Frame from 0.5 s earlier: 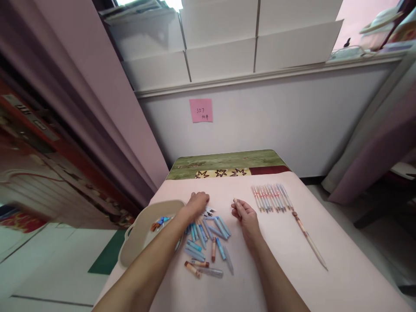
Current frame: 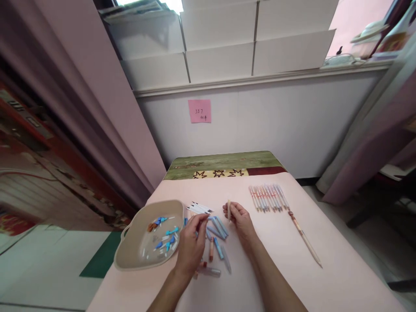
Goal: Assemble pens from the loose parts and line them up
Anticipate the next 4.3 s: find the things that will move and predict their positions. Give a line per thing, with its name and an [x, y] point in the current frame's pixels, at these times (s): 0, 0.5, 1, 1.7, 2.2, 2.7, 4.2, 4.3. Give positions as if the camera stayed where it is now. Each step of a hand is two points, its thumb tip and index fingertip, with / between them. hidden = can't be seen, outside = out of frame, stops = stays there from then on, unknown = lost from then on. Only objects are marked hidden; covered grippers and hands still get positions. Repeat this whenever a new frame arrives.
peach lower pen barrel: [229, 210] [232, 216] [230, 226] [229, 225] [233, 224] [231, 226] [229, 244] [229, 244]
peach upper pen barrel with brown end: [211, 250] [211, 250] [211, 250] [211, 250] [211, 250] [211, 250] [200, 224] [201, 223]
left hand: [206, 221]/[210, 217] [191, 266]/[195, 261] [192, 278]/[198, 271] [143, 259]/[146, 254] unknown
right hand: [231, 205]/[228, 205] [232, 214]/[234, 210] [234, 217]/[233, 216] [231, 221]/[233, 218] [234, 222]/[236, 220] [235, 225]/[235, 224] [197, 231]/[201, 229] [198, 229]/[202, 228]

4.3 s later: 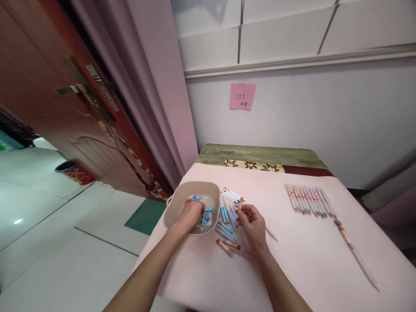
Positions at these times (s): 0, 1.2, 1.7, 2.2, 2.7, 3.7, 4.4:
peach upper pen barrel with brown end: [240, 205] [233, 207] [234, 210] [238, 207] [241, 205] [239, 207] [230, 213]
left hand: [199, 217]/[203, 217] [231, 196]/[231, 194] [235, 203]/[237, 200] [190, 201]/[187, 202] [189, 210]/[190, 212] unknown
right hand: [238, 211]/[240, 210] [236, 213]/[233, 213] [235, 215]/[232, 209] [237, 212]/[235, 208] [240, 209]/[239, 208] [238, 210]/[237, 209] [231, 218]/[228, 218]

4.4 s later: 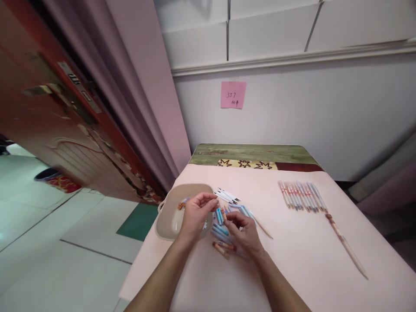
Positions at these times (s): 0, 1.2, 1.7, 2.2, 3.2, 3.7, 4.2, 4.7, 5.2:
left hand: [219, 200]/[216, 199] [211, 205]/[212, 197] [174, 228]/[179, 229] [177, 226]/[181, 226] [198, 228]/[203, 228] [187, 218]/[191, 219] [181, 231]/[183, 230] [210, 206]/[209, 206] [225, 209]/[222, 206]

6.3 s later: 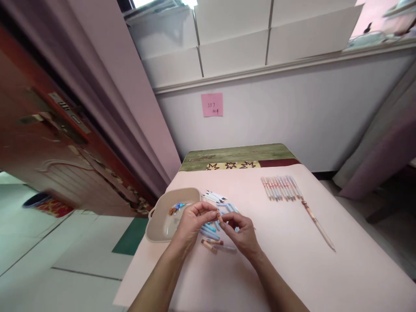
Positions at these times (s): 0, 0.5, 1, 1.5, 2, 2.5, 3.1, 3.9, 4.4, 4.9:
peach lower pen barrel: [247, 222] [248, 222] [248, 222] [245, 236] [240, 242] [239, 249] [241, 249] [239, 248] [238, 246] [235, 247]
peach upper pen barrel with brown end: [220, 218] [235, 226] [219, 225] [218, 228] [216, 232] [218, 231] [219, 232] [223, 229] stops
left hand: [218, 212]/[216, 210] [237, 230]/[234, 226] [220, 224]/[221, 217] [217, 230]/[219, 226] [214, 230]/[215, 228] [216, 228]/[221, 226] [222, 233]/[222, 227] [231, 234]/[227, 226] stops
right hand: [221, 224]/[220, 223] [235, 233]/[238, 232] [250, 222]/[251, 220] [253, 240]/[253, 238] [251, 249]/[246, 244] [247, 255]/[244, 249] [248, 253]/[248, 248] [248, 251]/[249, 258] [247, 253]/[248, 260] [244, 255]/[246, 266]

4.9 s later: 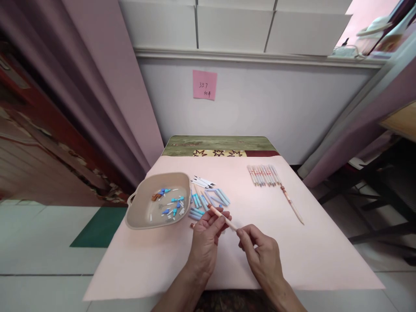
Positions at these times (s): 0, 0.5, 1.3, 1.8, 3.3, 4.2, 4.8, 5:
peach lower pen barrel: [232, 226] [236, 232] [236, 237] [233, 235] [238, 202] [232, 215] [228, 224] [229, 226]
peach upper pen barrel with brown end: [216, 211] [219, 214] [225, 219] [226, 219] [231, 185] [221, 203] [217, 213] [219, 214]
brown pen clicker top: hidden hidden hidden hidden hidden [211, 194] [210, 204] [213, 206]
left hand: [226, 216]/[221, 210] [229, 220]/[224, 214] [233, 226]/[227, 220] [235, 227]/[229, 221] [157, 189]/[158, 189] [209, 190]/[211, 189] [208, 200]/[210, 198] [211, 203]/[212, 200]
right hand: [239, 232]/[239, 242] [233, 236]/[237, 241] [231, 240]/[234, 242] [230, 239]/[232, 241] [235, 191]/[232, 194] [231, 216]/[229, 215] [227, 224]/[226, 223] [227, 228]/[228, 227]

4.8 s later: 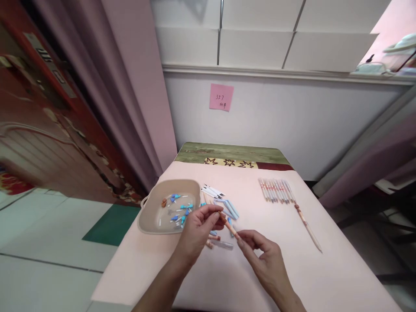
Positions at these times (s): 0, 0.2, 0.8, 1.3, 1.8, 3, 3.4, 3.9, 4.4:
peach lower pen barrel: [240, 241] [241, 243] [307, 228] [305, 225] [309, 236] stops
peach upper pen barrel with brown end: [229, 227] [231, 229] [301, 215] stops
brown pen clicker top: [222, 217] [225, 219] [297, 205] [294, 203] stops
peach lower pen barrel: [209, 200] [209, 200] [209, 200] [209, 200] [209, 200] [209, 200] [206, 202] [228, 208] [243, 200]
left hand: [222, 213]/[223, 211] [225, 216]/[225, 213] [252, 256]/[250, 254] [249, 256]/[246, 254] [221, 254]/[221, 251] [209, 253]/[216, 244] [207, 254]/[215, 247] [209, 259]/[217, 254] [210, 184]/[211, 185]
right hand: [239, 241]/[238, 239] [238, 244]/[239, 244] [305, 225]/[305, 227] [306, 221]/[305, 224] [262, 213]/[262, 216] [221, 211]/[219, 212] [207, 198]/[209, 198] [229, 204]/[230, 212] [243, 200]/[240, 200]

